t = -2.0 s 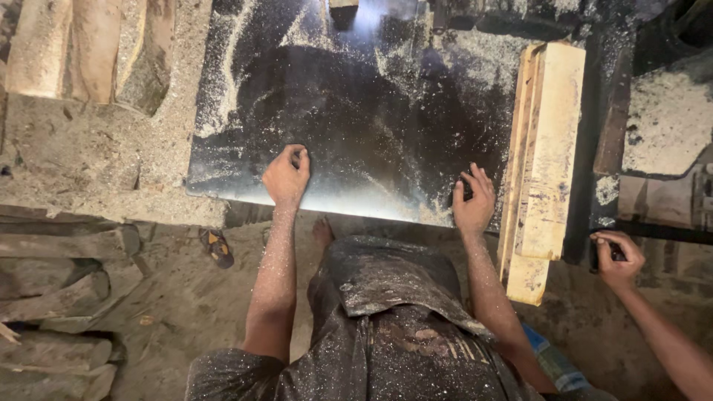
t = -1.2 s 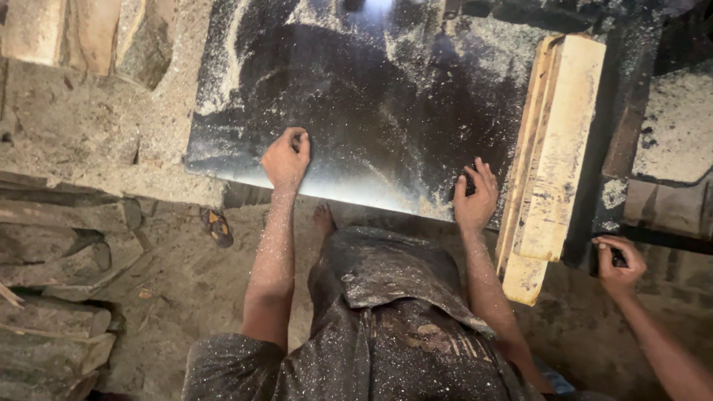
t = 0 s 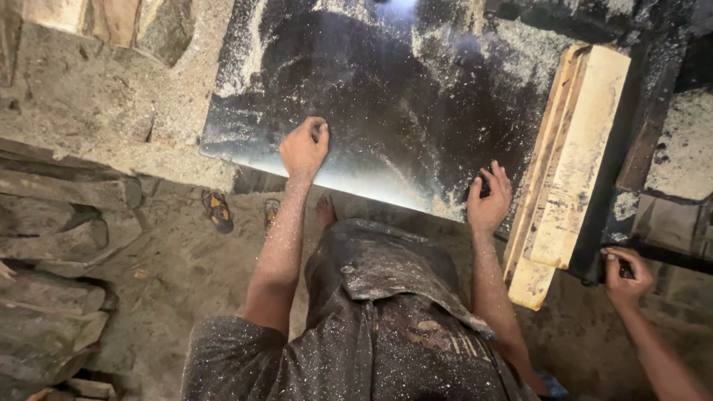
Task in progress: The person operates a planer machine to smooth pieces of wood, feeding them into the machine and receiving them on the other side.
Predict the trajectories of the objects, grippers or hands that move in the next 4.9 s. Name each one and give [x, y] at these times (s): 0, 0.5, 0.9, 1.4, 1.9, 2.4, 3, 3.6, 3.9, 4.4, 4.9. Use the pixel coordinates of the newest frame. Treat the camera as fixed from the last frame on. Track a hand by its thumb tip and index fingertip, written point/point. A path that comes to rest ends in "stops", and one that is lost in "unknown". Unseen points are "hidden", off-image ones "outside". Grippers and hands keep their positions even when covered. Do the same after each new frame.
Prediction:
right hand: [479, 179]/[483, 170] [478, 180]/[482, 171] [481, 179]/[485, 170] [481, 184]/[487, 175] [479, 183]/[484, 175] [479, 189]/[484, 179] [480, 184]/[485, 175] [481, 183]/[485, 173] [481, 184]/[485, 174] [482, 184]/[485, 174] [496, 183]/[502, 173]

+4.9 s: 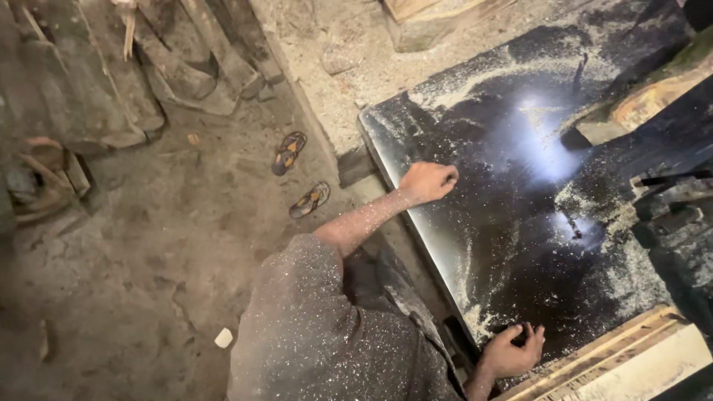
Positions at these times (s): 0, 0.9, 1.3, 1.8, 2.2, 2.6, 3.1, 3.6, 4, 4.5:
long pale wooden plank: [648, 100] [648, 100] [648, 100] [648, 100] [648, 100] [648, 100] [648, 100] [635, 264] [598, 264] [517, 275]
left hand: [454, 183]/[453, 178] [465, 217]/[466, 210] [460, 214]/[461, 207] [458, 207]/[457, 203] [469, 217]/[469, 214] [470, 219]/[471, 213] [515, 246]/[513, 231] [590, 257]/[592, 227] [547, 272]/[560, 229] [430, 295]/[448, 242]
right hand: [520, 328]/[528, 325] [516, 309]/[536, 309] [434, 274]/[445, 261] [491, 304]/[501, 299] [500, 314]/[513, 310] [502, 312]/[514, 309] [535, 297]/[544, 294] [600, 244]/[605, 241] [535, 257]/[540, 246] [418, 279]/[443, 269]

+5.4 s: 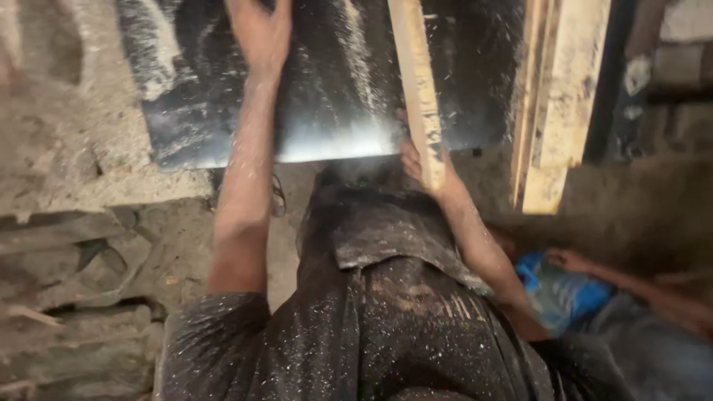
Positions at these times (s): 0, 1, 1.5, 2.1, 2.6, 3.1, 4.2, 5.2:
long pale wooden plank: [417, 84] hidden hidden outside outside [378, 46] [364, 37] [700, 274]
thin wood offcut strip: hidden hidden hidden hidden hidden [367, 51] [45, 340] hidden
left hand: outside [241, 20]/outside [300, 64]/[283, 44] outside outside [381, 98]/[356, 65] [147, 260]/[119, 260] [350, 164]/[330, 153]
right hand: [420, 128]/[400, 118] [401, 109]/[391, 98] [401, 66]/[403, 60] outside outside [374, 118]/[391, 85] [378, 119]/[420, 74] [656, 271]/[696, 285]

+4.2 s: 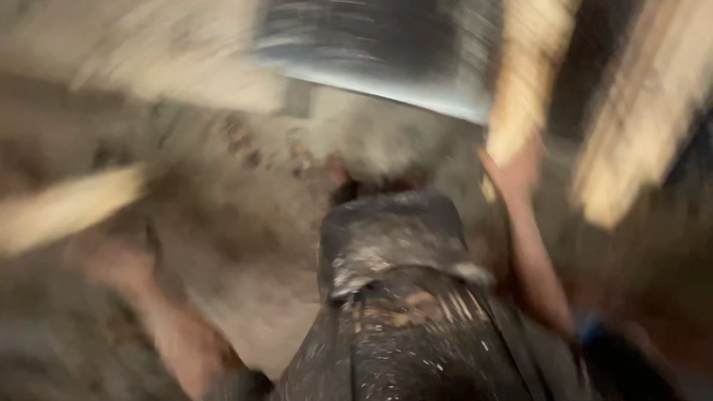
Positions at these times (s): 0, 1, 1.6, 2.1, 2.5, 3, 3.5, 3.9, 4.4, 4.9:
long pale wooden plank: [529, 72] outside outside outside hidden hidden hidden hidden hidden hidden
left hand: [195, 178]/[170, 165] [445, 178]/[430, 159] [426, 174]/[415, 161] [443, 184]/[439, 173] [342, 120]/[333, 105] [339, 106]/[318, 86] [408, 150]/[384, 110] [446, 233]/[452, 213] [389, 181]/[389, 168] [376, 177]/[378, 162]
right hand: [479, 150]/[541, 128] outside outside [549, 237]/[548, 228] [481, 211]/[505, 192] [505, 186]/[551, 166] [409, 281]/[412, 259] [506, 248]/[514, 238] [508, 239]/[515, 229] [505, 223]/[515, 211]

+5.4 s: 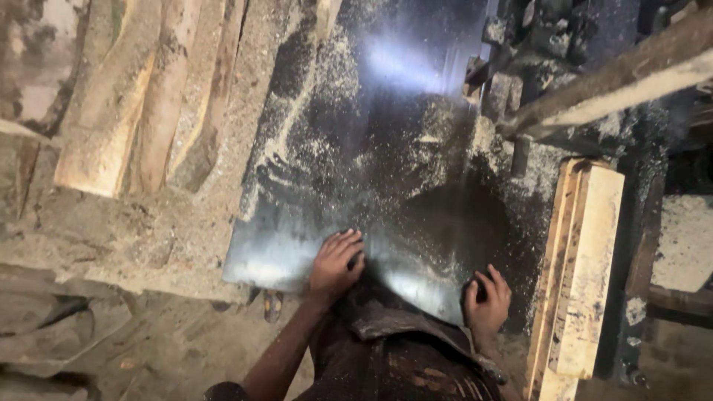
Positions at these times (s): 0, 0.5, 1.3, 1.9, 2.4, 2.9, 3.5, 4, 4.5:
left hand: [360, 255]/[359, 245] [363, 249]/[363, 237] [365, 249]/[365, 238] [359, 264]/[361, 255] [356, 269]/[357, 261] [359, 271]/[361, 265] [361, 272]/[363, 265] [364, 268]/[365, 261] [369, 251]/[369, 244]
right hand: [474, 283]/[479, 273] [472, 266]/[484, 251] [475, 266]/[486, 252] [473, 283]/[486, 269] [469, 293]/[479, 281] [471, 294]/[480, 283] [476, 293]/[484, 282] [474, 280]/[488, 265] [473, 271]/[483, 257]

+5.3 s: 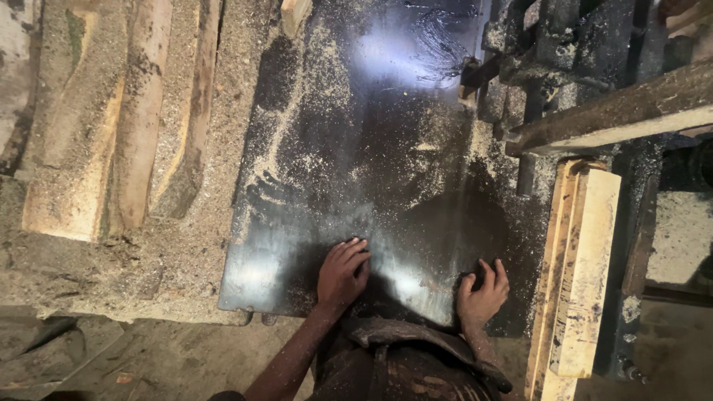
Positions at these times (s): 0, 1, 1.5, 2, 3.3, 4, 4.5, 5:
left hand: [366, 262]/[366, 253] [364, 263]/[365, 254] [363, 266]/[365, 260] [365, 271]/[367, 264] [366, 268]/[366, 261] [371, 268]/[371, 262] [384, 275]/[386, 269] [376, 282]/[378, 274]
right hand: [472, 276]/[484, 261] [470, 278]/[481, 263] [469, 282]/[480, 267] [470, 282]/[481, 269] [474, 278]/[483, 265] [479, 281]/[488, 268] [473, 295]/[489, 281] [469, 323]/[475, 307]

